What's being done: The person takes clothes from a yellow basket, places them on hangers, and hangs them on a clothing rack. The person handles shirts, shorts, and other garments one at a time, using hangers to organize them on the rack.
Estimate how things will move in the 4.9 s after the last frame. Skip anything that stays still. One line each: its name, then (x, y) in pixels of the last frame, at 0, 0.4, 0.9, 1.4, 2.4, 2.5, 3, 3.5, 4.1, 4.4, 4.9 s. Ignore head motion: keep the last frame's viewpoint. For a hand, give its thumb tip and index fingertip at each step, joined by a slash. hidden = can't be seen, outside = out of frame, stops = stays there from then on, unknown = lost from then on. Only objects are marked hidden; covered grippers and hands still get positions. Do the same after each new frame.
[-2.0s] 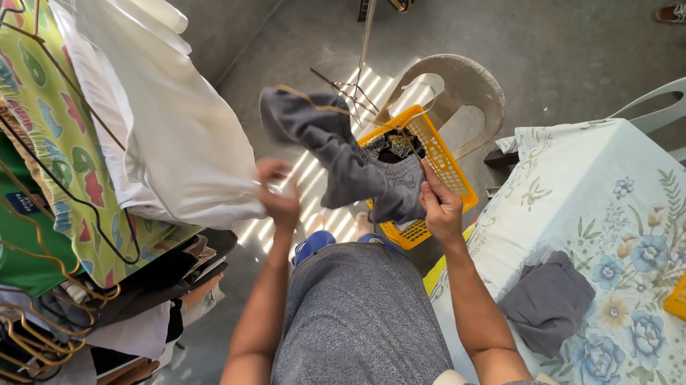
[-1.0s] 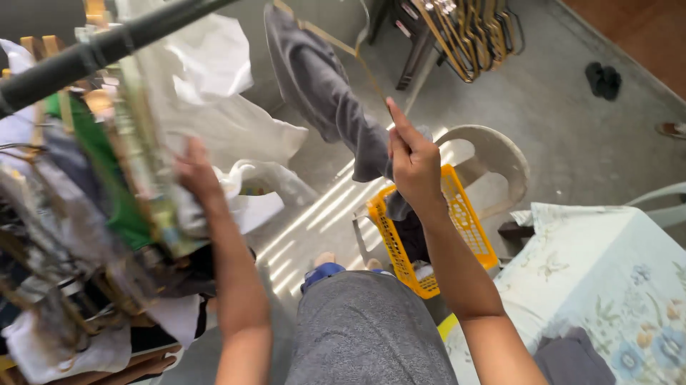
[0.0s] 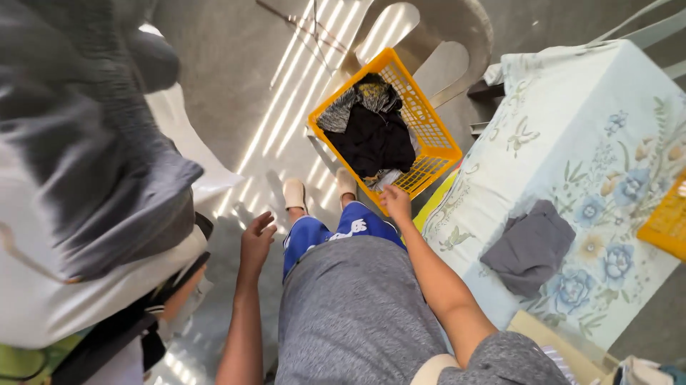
black T-shirt with yellow and white lettering: (375, 139) (375, 139) (378, 145) (421, 210) (406, 182) (387, 189) (354, 158) (359, 142) (320, 149) (314, 132) (276, 147)
left hand: (273, 226)/(268, 212) (337, 223)/(330, 206) (347, 208)/(341, 189) (398, 202)/(395, 172) (340, 194)/(342, 166) (322, 184)/(336, 159) (320, 233)/(294, 185) (266, 206)/(263, 194) (252, 190)/(247, 178) (227, 150)/(221, 114) (192, 154)/(198, 144)
right hand: (383, 195)/(378, 188) (369, 162)/(368, 152) (403, 170)/(396, 160) (555, 307)/(539, 296) (449, 188)/(431, 162) (437, 183)/(414, 157) (375, 163)/(332, 162) (360, 168)/(344, 152) (354, 143)/(341, 109) (378, 59)/(355, 28) (366, 103)/(353, 86)

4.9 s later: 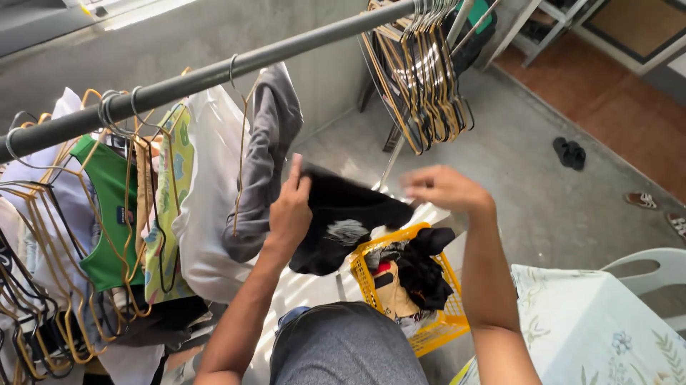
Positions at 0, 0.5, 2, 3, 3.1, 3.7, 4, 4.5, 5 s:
gray shorts: (263, 160) (205, 183) (218, 173) stops
black T-shirt with yellow and white lettering: (338, 219) (245, 176) (373, 219) (353, 215) (356, 209) (330, 218) (308, 183) (266, 166) (266, 166)
black wire hanger: hidden hidden (402, 250) (363, 185) (391, 187) (333, 161) (277, 69) hidden hidden
white shirt: (212, 198) (221, 266) (184, 221) stops
lime green patterned garment: (169, 209) (141, 190) (156, 200) stops
green tank top: (113, 214) (98, 209) (117, 196) stops
left hand: (306, 194)/(315, 188) (178, 161)/(170, 138) (385, 251)/(404, 241) (310, 219)/(277, 192) (285, 181)/(245, 158) (304, 239)/(298, 230) (304, 277)/(307, 268) (303, 283)/(304, 274) (339, 280)/(340, 273)
right hand: (410, 194)/(404, 186) (418, 80)/(414, 54) (387, 245)/(384, 253) (362, 185)/(362, 190) (376, 184)/(375, 189) (341, 163)/(333, 153) (275, 67)/(268, 72) (324, 241)/(327, 232) (426, 284)/(430, 277)

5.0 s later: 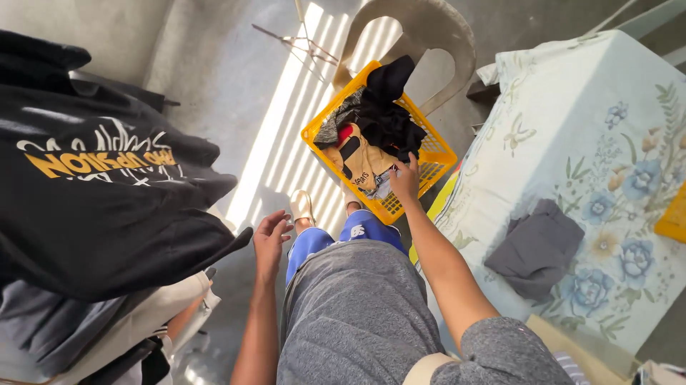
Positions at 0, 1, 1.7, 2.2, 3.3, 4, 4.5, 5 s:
black T-shirt with orange graphic: (388, 118) (423, 156) (373, 197) (371, 221) (235, 160) (220, 192) (239, 158) (247, 169)
gold wire hanger: hidden hidden hidden hidden hidden outside (303, 171) (296, 186)
left hand: (283, 223)/(283, 213) (327, 171)/(311, 163) (372, 219)/(383, 217) (334, 208)/(329, 172) (173, 174)/(172, 159) (179, 193)/(173, 178) (189, 158)/(190, 143) (273, 190)/(277, 168)
right hand: (391, 171)/(394, 161) (451, 173)/(453, 171) (407, 189)/(394, 160) (381, 206)/(369, 198) (252, 111)/(238, 72) outside (298, 172)/(296, 158) (295, 191)/(287, 181)

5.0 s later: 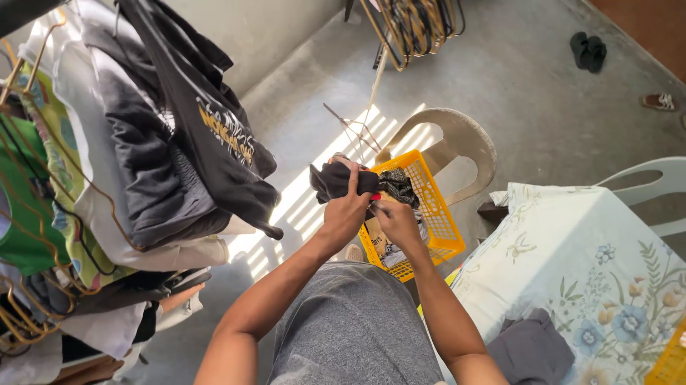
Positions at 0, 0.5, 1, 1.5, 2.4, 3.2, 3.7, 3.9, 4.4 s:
black T-shirt with yellow and white lettering: (214, 123) (214, 123) (214, 123) (214, 123) (208, 96) (183, 147) stops
black T-shirt with orange graphic: (341, 182) (331, 172) (334, 145) (364, 106) (340, 148) (267, 110) (243, 114) stops
gold wire hanger: (377, 209) (372, 214) (381, 190) (404, 128) (425, 122) outside hidden hidden hidden
left hand: (359, 205)/(370, 188) (351, 204)/(358, 193) (344, 183)/(332, 166) (362, 219)/(340, 183) (236, 99)/(240, 94) (295, 234)/(288, 220) (322, 248)/(321, 235) (315, 251)/(314, 239) (341, 264)/(338, 257)
right hand: (376, 211)/(371, 202) (369, 212)/(364, 211) (373, 171)/(365, 170) (394, 108)/(391, 126) (424, 132)/(415, 125) outside (337, 191)/(332, 187) (387, 248)/(384, 242) (378, 246)/(382, 240)

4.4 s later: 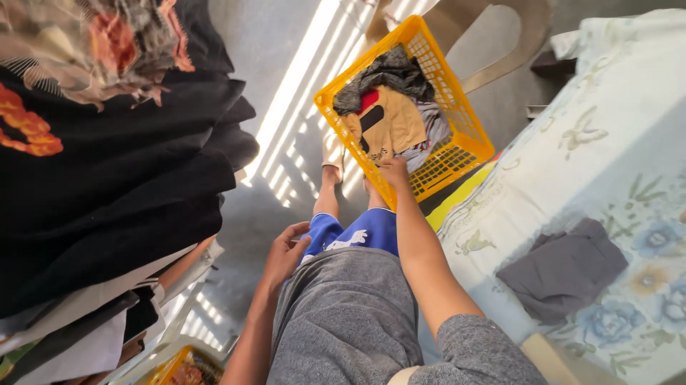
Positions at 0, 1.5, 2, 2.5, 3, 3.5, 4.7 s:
peach FILA T-shirt: (388, 128) (394, 182) (300, 160) (192, 227) (72, 255) (256, 158) (230, 179)
left hand: (308, 239)/(307, 224) (371, 249)/(345, 214) (187, 267)/(144, 268) (28, 279)/outside outside (161, 166)/(147, 141) (192, 175)/(175, 141)
right hand: (380, 167)/(385, 159) (439, 212)/(411, 181) (361, 131)/(371, 112) (222, 194)/(219, 176) outside (358, 86)/(339, 60) (299, 154)/(297, 134)

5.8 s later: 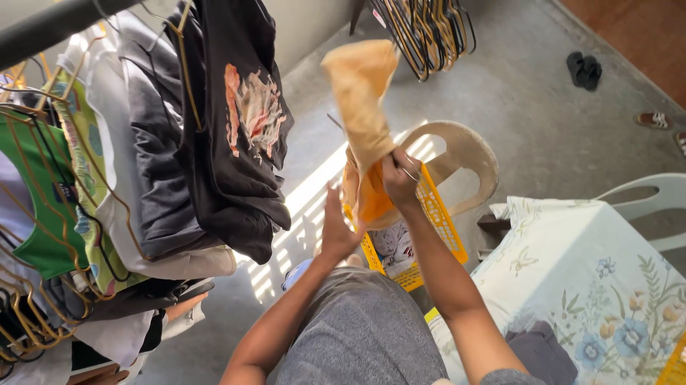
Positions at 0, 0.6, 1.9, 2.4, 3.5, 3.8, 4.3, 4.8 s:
black T-shirt with orange graphic: (241, 128) (241, 106) (283, 215) stops
peach FILA T-shirt: (364, 128) (381, 173) (267, 141) stops
dark wire hanger: (399, 166) (429, 150) hidden hidden hidden hidden hidden hidden
light gray garment: (392, 244) (392, 244) (392, 244) (392, 244) (517, 260) (557, 267) (552, 271) (465, 229)
left hand: (363, 221)/(334, 183) (236, 99)/(230, 84) (320, 246)/(317, 233) (346, 254)/(343, 245) (429, 263)/(428, 228) (428, 284)/(445, 265) (407, 221)/(418, 219) (429, 237)/(433, 218)
right hand: (395, 147)/(389, 146) (433, 152)/(427, 147) (358, 191)/(359, 189) (385, 247)/(387, 238) (504, 292)/(512, 269) (578, 335)/(614, 320) (610, 347)/(637, 341) (440, 230)/(445, 219)

